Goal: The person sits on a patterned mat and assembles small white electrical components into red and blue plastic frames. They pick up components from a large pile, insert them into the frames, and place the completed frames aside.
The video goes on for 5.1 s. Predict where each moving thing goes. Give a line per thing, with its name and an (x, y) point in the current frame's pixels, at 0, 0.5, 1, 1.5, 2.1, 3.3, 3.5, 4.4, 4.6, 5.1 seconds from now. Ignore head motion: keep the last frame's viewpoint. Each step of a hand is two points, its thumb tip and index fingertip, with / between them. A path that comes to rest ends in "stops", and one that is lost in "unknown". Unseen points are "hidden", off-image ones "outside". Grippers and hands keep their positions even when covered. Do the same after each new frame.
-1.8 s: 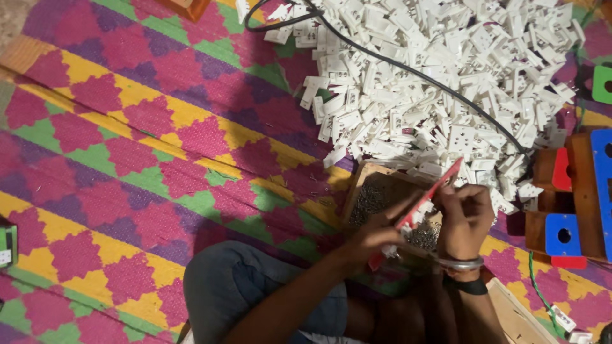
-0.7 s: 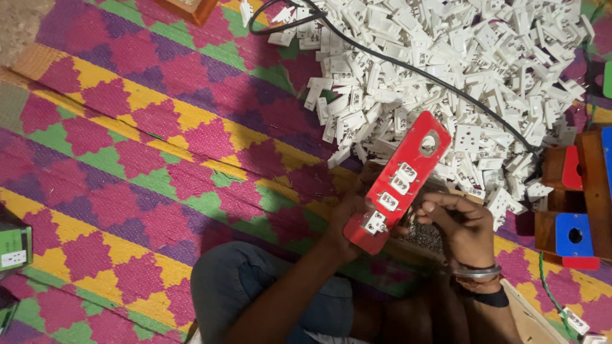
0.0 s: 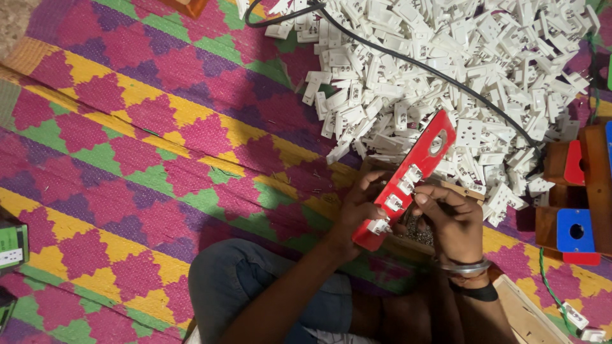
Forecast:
red faceplate with white switches: (405, 180) (404, 179) (403, 181) (392, 173) (390, 168) (408, 174) (414, 177) (416, 182) (415, 181) (410, 178)
left hand: (380, 211)/(389, 174) (377, 205)/(390, 171) (371, 202)/(399, 198) (361, 192)/(393, 186) (363, 183)/(391, 180) (390, 202)/(397, 170) (395, 211)/(404, 178) (393, 217)/(404, 184) stops
right hand: (421, 198)/(418, 191) (416, 190)/(423, 193) (412, 190)/(423, 197) (426, 224)/(426, 182) (435, 220)/(421, 177) (430, 203)/(430, 196) (424, 188)/(422, 181) (421, 197)/(420, 188) (417, 194)/(417, 187) (412, 187)/(416, 183)

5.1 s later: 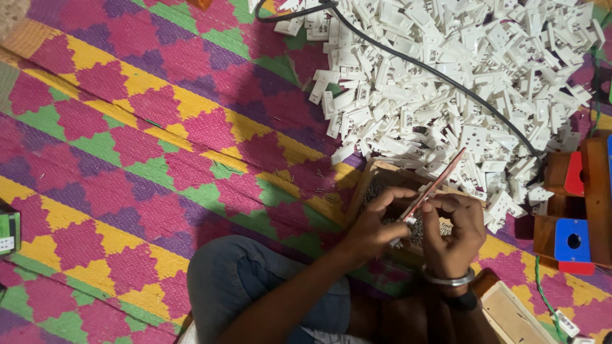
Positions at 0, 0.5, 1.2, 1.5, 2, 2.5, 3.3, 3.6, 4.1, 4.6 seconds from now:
red faceplate with white switches: (427, 194) (422, 193) (425, 197) (428, 200) (430, 200) (434, 201) outside (608, 265) (470, 167) (491, 178)
long wooden switch box: (512, 312) (512, 312) (512, 312) (512, 312) (512, 312) (512, 312) (493, 319) outside (518, 196) (507, 201)
left hand: (406, 233)/(415, 199) (403, 232)/(411, 199) (404, 235)/(412, 201) (406, 237)/(415, 202) (407, 238)/(416, 203) (409, 234)/(408, 175) outside (561, 316)/(569, 243) (482, 223)/(456, 178) (500, 227)/(455, 166)
right hand: (428, 204)/(434, 200) (421, 204)/(429, 197) (439, 196)/(444, 196) (428, 208)/(445, 200) (433, 206)/(448, 197) (463, 208)/(455, 203) outside (453, 301)/(447, 285) (516, 212)/(525, 212) (470, 247)/(506, 221)

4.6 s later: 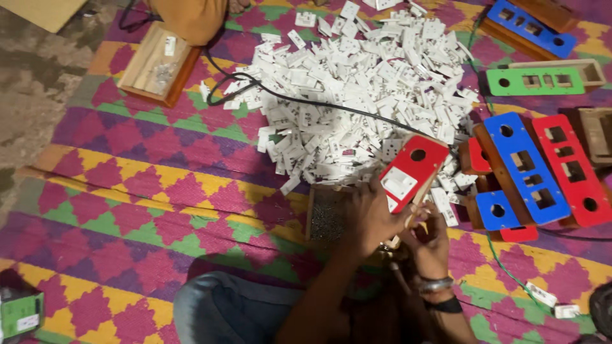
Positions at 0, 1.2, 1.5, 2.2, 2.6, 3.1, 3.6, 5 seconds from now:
red faceplate with white switches: (406, 177) (129, 176) stops
long wooden switch box: (421, 190) (148, 174) stops
long blue faceplate: (525, 169) (507, 155) (500, 219) (498, 310) (488, 288) (275, 145) (334, 156) (333, 152)
long wooden switch box: (499, 175) (485, 158) (482, 218) (500, 324) (515, 291) (279, 210) stops
left hand: (412, 208)/(373, 174) (202, 172)/(139, 156) (420, 278)/(412, 250) (468, 298)/(484, 275) (460, 282)/(449, 221) (235, 176)/(235, 155) (262, 164)/(282, 150) (272, 162)/(275, 144)
right hand: (401, 230)/(422, 205) (490, 187)/(549, 171) (483, 269)/(528, 246) (479, 319)/(511, 284) (485, 308)/(510, 261) (379, 127)/(393, 124) (294, 171)/(296, 166) (291, 187)/(291, 181)

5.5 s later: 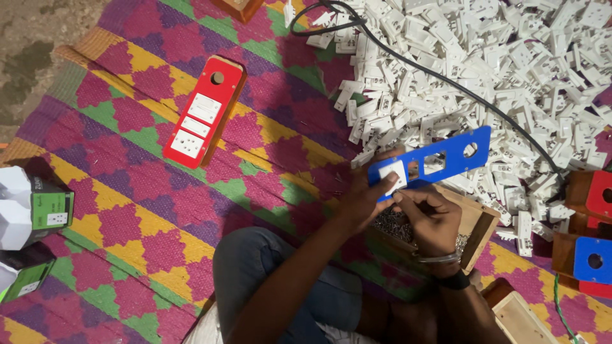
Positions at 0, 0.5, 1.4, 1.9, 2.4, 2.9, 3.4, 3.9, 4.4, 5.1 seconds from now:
long blue faceplate: (430, 163) (431, 164) (411, 146) (428, 160) (437, 163) (441, 165) (476, 168) (453, 154) (440, 152) (446, 148)
white five-pin socket: (393, 177) (393, 179) (375, 162) (389, 173) (389, 180) (398, 180) (425, 181) (405, 180) stops
left hand: (396, 177)/(400, 154) (394, 179)/(398, 160) (364, 152)/(375, 135) (381, 161)/(396, 147) (392, 172)/(403, 156) (387, 167)/(400, 154) (410, 199)/(405, 163) (394, 185)/(400, 171) (398, 189)/(398, 171) (397, 192)/(390, 165)
right hand: (399, 198)/(400, 193) (396, 197)/(400, 196) (398, 216)/(399, 209) (412, 184)/(409, 176) (402, 174)/(405, 170) (412, 173)/(419, 187) (484, 170)/(474, 176) (480, 168)/(471, 177) (429, 242)/(428, 232) (423, 195)/(419, 192)

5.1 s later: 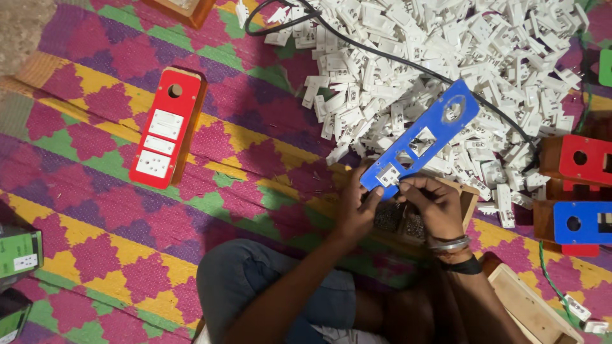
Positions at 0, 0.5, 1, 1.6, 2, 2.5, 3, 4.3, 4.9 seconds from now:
long blue faceplate: (421, 140) (407, 141) (408, 142) (403, 137) (398, 134) (395, 139) (394, 138) (423, 149) (433, 149)
white five-pin socket: (388, 176) (380, 175) (383, 174) (378, 172) (377, 168) (374, 167) (374, 166) (397, 175) (401, 180)
left hand: (381, 188)/(371, 163) (373, 189)/(367, 171) (377, 188)/(372, 174) (376, 184)/(367, 166) (372, 182)/(355, 161) (369, 179)/(356, 160) (370, 177)/(361, 158) (388, 187)/(388, 163) (393, 191)/(393, 166)
right hand: (405, 188)/(402, 186) (398, 186)/(397, 181) (396, 187)/(400, 181) (383, 211)/(394, 182) (383, 215)/(396, 185) (421, 220)/(416, 198) (412, 216)/(411, 202) (429, 202)/(428, 194) (409, 178)/(409, 173)

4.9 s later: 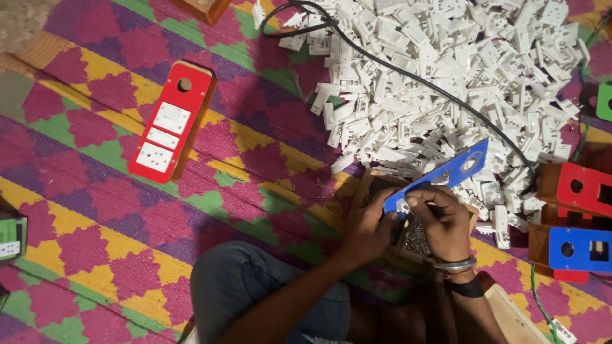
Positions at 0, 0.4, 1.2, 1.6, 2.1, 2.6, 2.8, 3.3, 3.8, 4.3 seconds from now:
long blue faceplate: (438, 177) (438, 179) (435, 176) (436, 175) (438, 174) (439, 175) (440, 174) (447, 179) (446, 176) (452, 182)
white five-pin socket: (404, 204) (404, 206) hidden hidden hidden hidden (411, 203) (408, 209) (414, 203) (417, 210)
left hand: (395, 214)/(397, 189) (397, 216)/(398, 191) (396, 216)/(397, 190) (394, 216)/(398, 190) (398, 215)/(402, 192) (398, 214)/(401, 191) (398, 216)/(401, 191) (400, 217)/(405, 194) (403, 212)/(404, 188) (409, 219)/(412, 195)
right hand: (412, 202)/(412, 197) (412, 203)/(414, 197) (410, 199)/(415, 195) (410, 201)/(416, 197) (416, 199)/(421, 199) (412, 208)/(419, 198) (411, 207)/(419, 199) (418, 207)/(423, 201) (438, 216)/(442, 209) (431, 209)/(450, 205)

